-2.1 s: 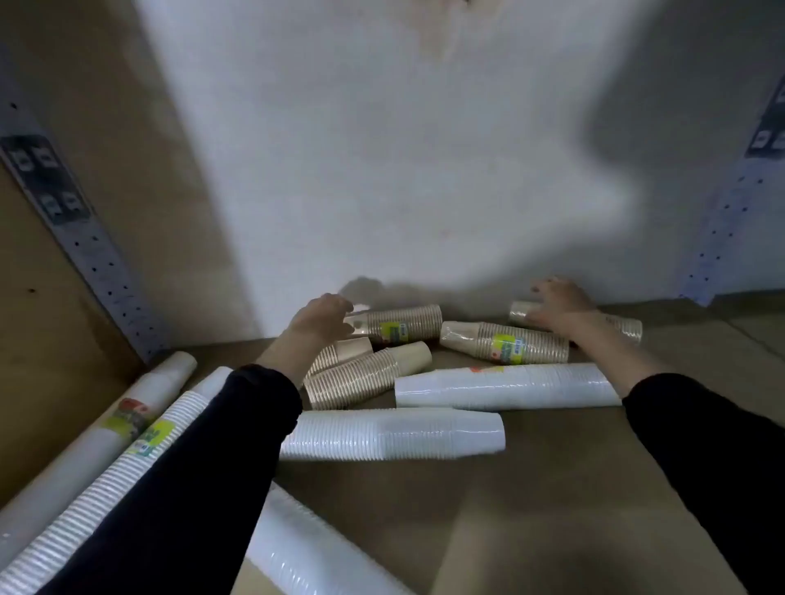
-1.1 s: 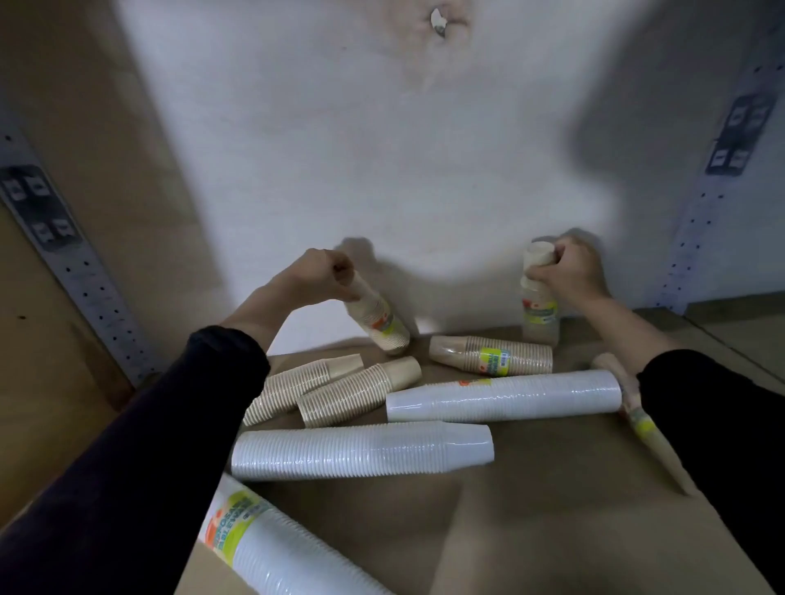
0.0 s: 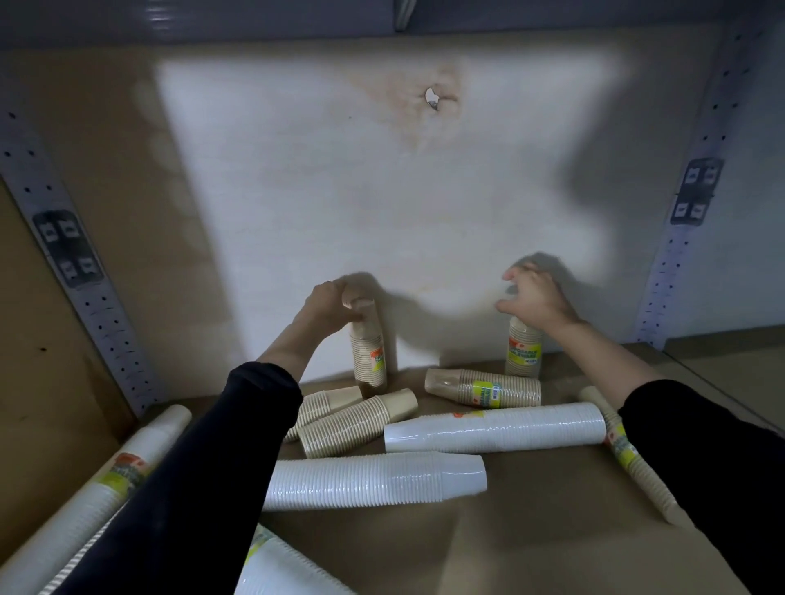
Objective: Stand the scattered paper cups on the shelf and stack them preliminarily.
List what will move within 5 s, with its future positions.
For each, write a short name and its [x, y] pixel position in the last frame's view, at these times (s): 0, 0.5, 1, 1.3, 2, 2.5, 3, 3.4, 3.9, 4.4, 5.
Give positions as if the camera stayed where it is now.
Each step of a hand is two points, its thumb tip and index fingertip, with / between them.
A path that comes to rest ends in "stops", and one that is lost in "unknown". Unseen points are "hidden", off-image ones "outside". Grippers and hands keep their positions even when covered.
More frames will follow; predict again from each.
small brown paper cup stack: [483, 389] [483, 389] [485, 385] [478, 359] [469, 362] [472, 365] [482, 370] stops
small brown paper cup stack: [321, 406] [321, 406] [308, 406] [289, 378] stops
small brown paper cup stack: [358, 423] [358, 423] [358, 423] [358, 423] [358, 423] [358, 423] [358, 423] [358, 423] [372, 418] [369, 401] [355, 383]
wide brown paper cup stack: [632, 456] [632, 456] [632, 456] [632, 456] [632, 456] [632, 456] [632, 456] [632, 456] [648, 457] [669, 432] [703, 420]
left hand: [361, 315]/[346, 286] [345, 391]/[334, 377] [340, 395]/[330, 381] [318, 347]/[306, 345] [293, 350]/[277, 345] [281, 357]/[258, 340] [292, 380]/[281, 361] [355, 386]/[346, 367] [387, 411]/[369, 371] [391, 394]/[371, 365] [360, 367]/[333, 362]
right hand: [498, 302]/[505, 274] [424, 380]/[426, 351] [427, 379]/[429, 363] [451, 327]/[455, 310] [460, 326]/[491, 310] [476, 342]/[501, 333] [515, 377]/[533, 372] [603, 409]/[631, 391] [624, 447]/[650, 426] [635, 419]/[661, 422] [661, 428]/[724, 420]

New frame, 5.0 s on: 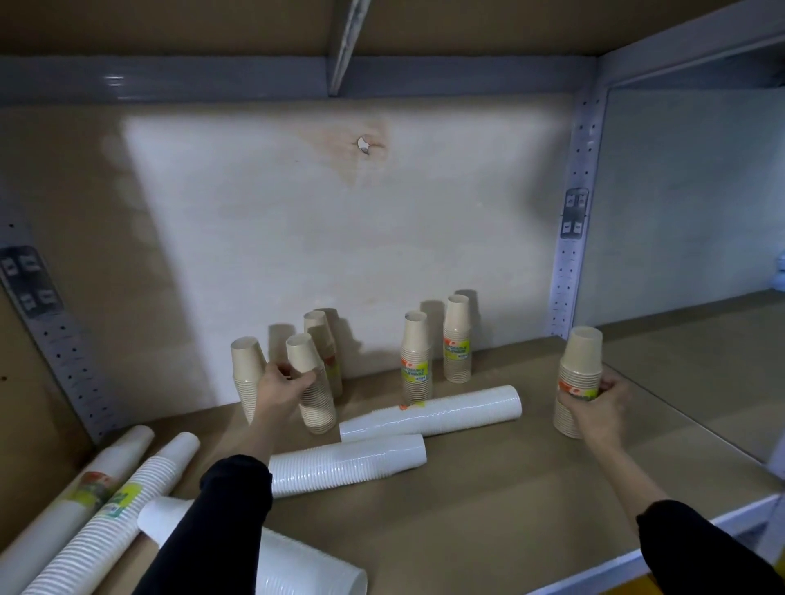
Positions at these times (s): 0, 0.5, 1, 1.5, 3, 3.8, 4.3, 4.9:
tall white paper cup stack: [432, 413] [432, 413] [432, 413] [432, 413] [420, 387] [471, 343] [478, 352] [478, 359]
tall white paper cup stack: [326, 466] [326, 466] [326, 466] [326, 466] [325, 457] [351, 378] [371, 389] [364, 402]
left hand: [315, 371]/[290, 369] [308, 389]/[290, 384] [269, 435]/[254, 420] [226, 478]/[227, 451] [288, 478]/[296, 436] [374, 416]/[353, 383] [387, 428]/[365, 391] [388, 449]/[364, 406]
right hand: [556, 395]/[599, 384] [567, 410]/[594, 401] [522, 429]/[539, 412] [368, 411]/[368, 380] [366, 386]/[372, 373] [450, 265]/[475, 268] [461, 274]/[487, 279] [464, 286]/[486, 289]

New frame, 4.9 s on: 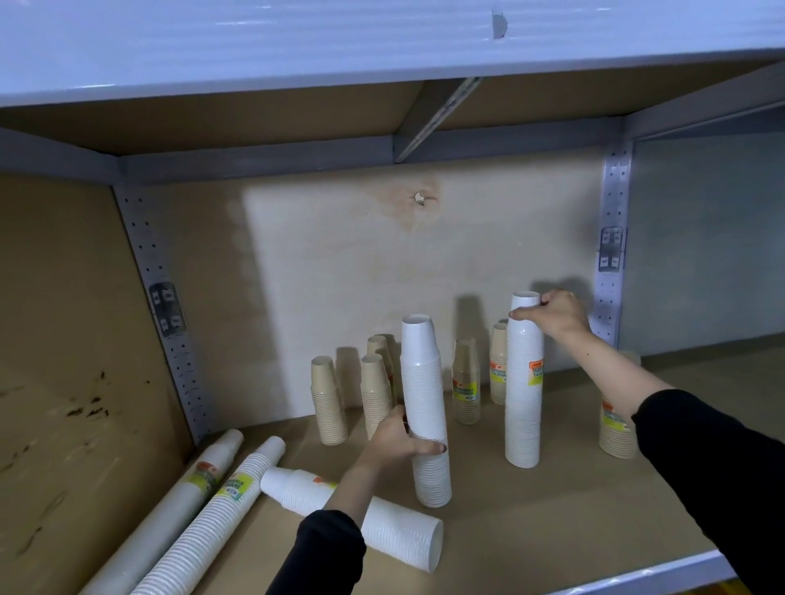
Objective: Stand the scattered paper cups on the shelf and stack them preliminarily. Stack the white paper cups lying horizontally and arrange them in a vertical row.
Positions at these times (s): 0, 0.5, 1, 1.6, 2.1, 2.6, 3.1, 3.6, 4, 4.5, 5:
tall white paper cup stack: [356, 515] [356, 515] [356, 515] [356, 515] [356, 515] [356, 515] [354, 505] [326, 415] [337, 415] stops
tall white paper cup stack: [211, 516] [211, 516] [211, 516] [211, 516] [211, 516] [211, 516] [207, 524] [257, 425] [246, 444] [241, 450] [235, 441]
left hand: [447, 451]/[423, 416] [437, 451]/[418, 410] [429, 447]/[407, 413] [382, 467]/[376, 455] [331, 481]/[336, 472] [221, 495]/[221, 484] [226, 540]/[198, 516] [279, 457]/[242, 441] [281, 473]/[238, 454] [281, 489]/[234, 464] [221, 564]/[199, 555]
right hand: [509, 313]/[529, 316] [508, 314]/[528, 317] [519, 323]/[536, 331] [500, 419]/[517, 429] [455, 475]/[472, 465] [324, 496]/[343, 476] [323, 512]/[330, 475] [310, 422]/[341, 389] [318, 422]/[353, 393] [324, 442]/[353, 422] [340, 522]/[361, 500]

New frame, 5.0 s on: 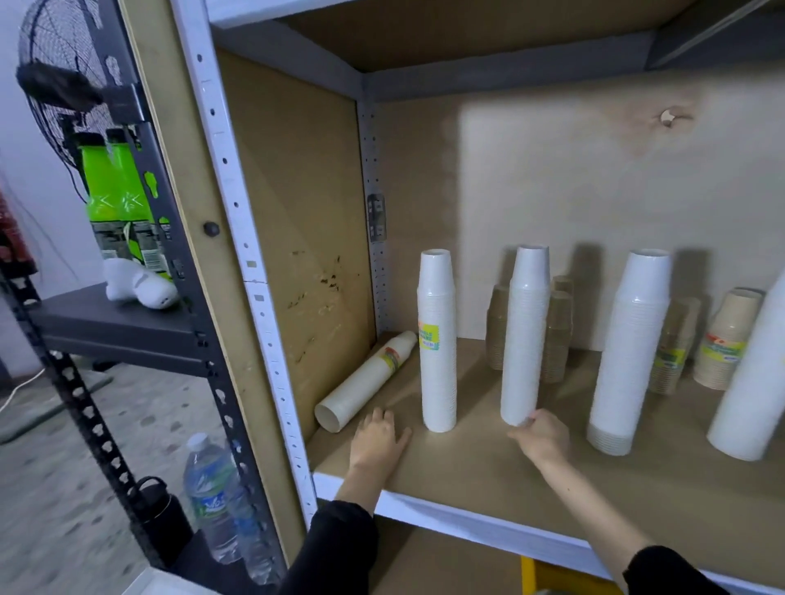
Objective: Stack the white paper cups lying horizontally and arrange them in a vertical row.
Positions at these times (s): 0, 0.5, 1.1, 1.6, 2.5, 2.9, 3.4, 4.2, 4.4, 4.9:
tall white paper cup stack: [365, 382] [365, 382] [365, 382] [361, 380] [344, 324] [337, 325] [345, 321] stops
left hand: [407, 424]/[388, 412] [403, 428]/[388, 412] [401, 429]/[387, 416] [397, 429]/[387, 411] [400, 421]/[388, 422] [393, 432]/[388, 415] [401, 428]/[390, 412] [406, 332]/[403, 325] [429, 304]/[422, 291] [538, 239]/[532, 223]
right hand: [508, 430]/[527, 421] [401, 416]/[406, 408] [361, 359]/[389, 365] [353, 362]/[374, 375] [334, 360]/[361, 333] [332, 359]/[357, 336] [350, 373]/[366, 355] [412, 318]/[412, 298] [470, 298]/[470, 279] [630, 252]/[628, 229]

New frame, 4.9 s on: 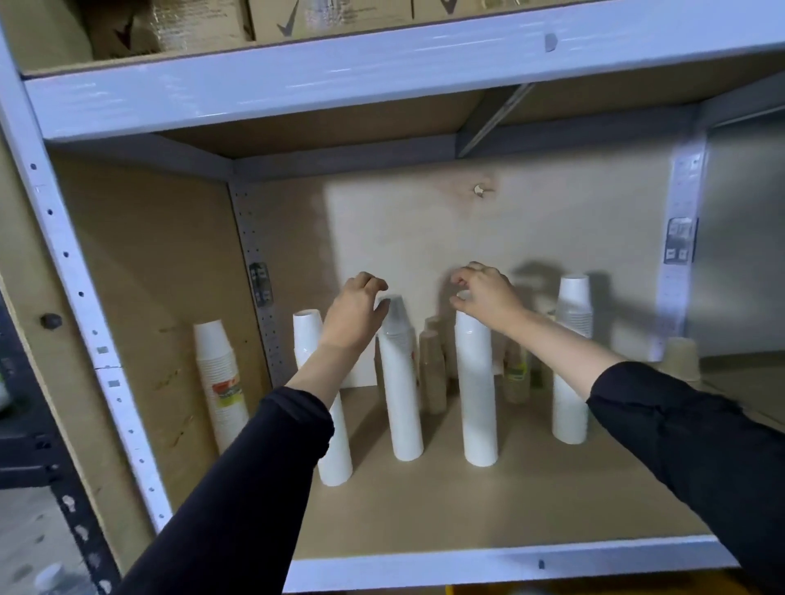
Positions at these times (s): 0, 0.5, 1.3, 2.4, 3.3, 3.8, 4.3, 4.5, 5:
tall white paper cup stack: [400, 379] [401, 380] [390, 385] stops
left hand: [384, 293]/[381, 280] [404, 295]/[390, 297] [386, 305]/[383, 295] [383, 311]/[384, 300] [386, 309]/[384, 301] [393, 288]/[390, 291] [366, 269]/[367, 274] [363, 283]/[363, 283] [377, 307]/[375, 304]
right hand: [454, 295]/[452, 277] [458, 299]/[463, 294] [473, 300]/[471, 291] [482, 301]/[473, 290] [479, 295]/[475, 292] [438, 301]/[433, 300] [428, 316]/[423, 310] [425, 328]/[422, 321] [426, 336]/[418, 350]

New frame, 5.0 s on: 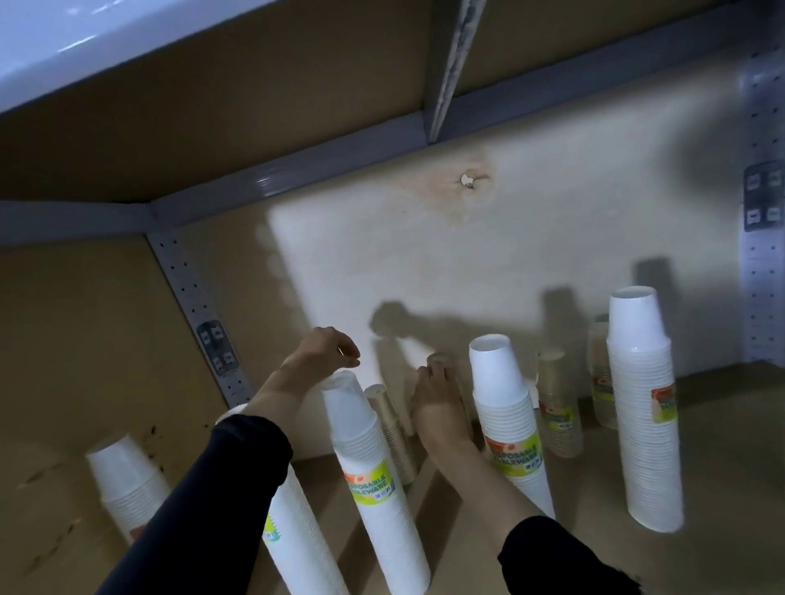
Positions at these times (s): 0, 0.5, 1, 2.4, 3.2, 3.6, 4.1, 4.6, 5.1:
small brown paper cup stack: [444, 427] [443, 435] [444, 429] [433, 430] [434, 435] [433, 436] [430, 454] stops
left hand: [355, 363]/[354, 357] [374, 383]/[371, 376] [379, 386]/[376, 382] unknown
right hand: [423, 400]/[416, 418] [428, 434]/[426, 415] [440, 382]/[432, 374] [416, 375]/[415, 377] [416, 373]/[418, 377] [412, 392]/[410, 385] [401, 352]/[397, 340] [424, 348]/[419, 334] [568, 305]/[571, 281]

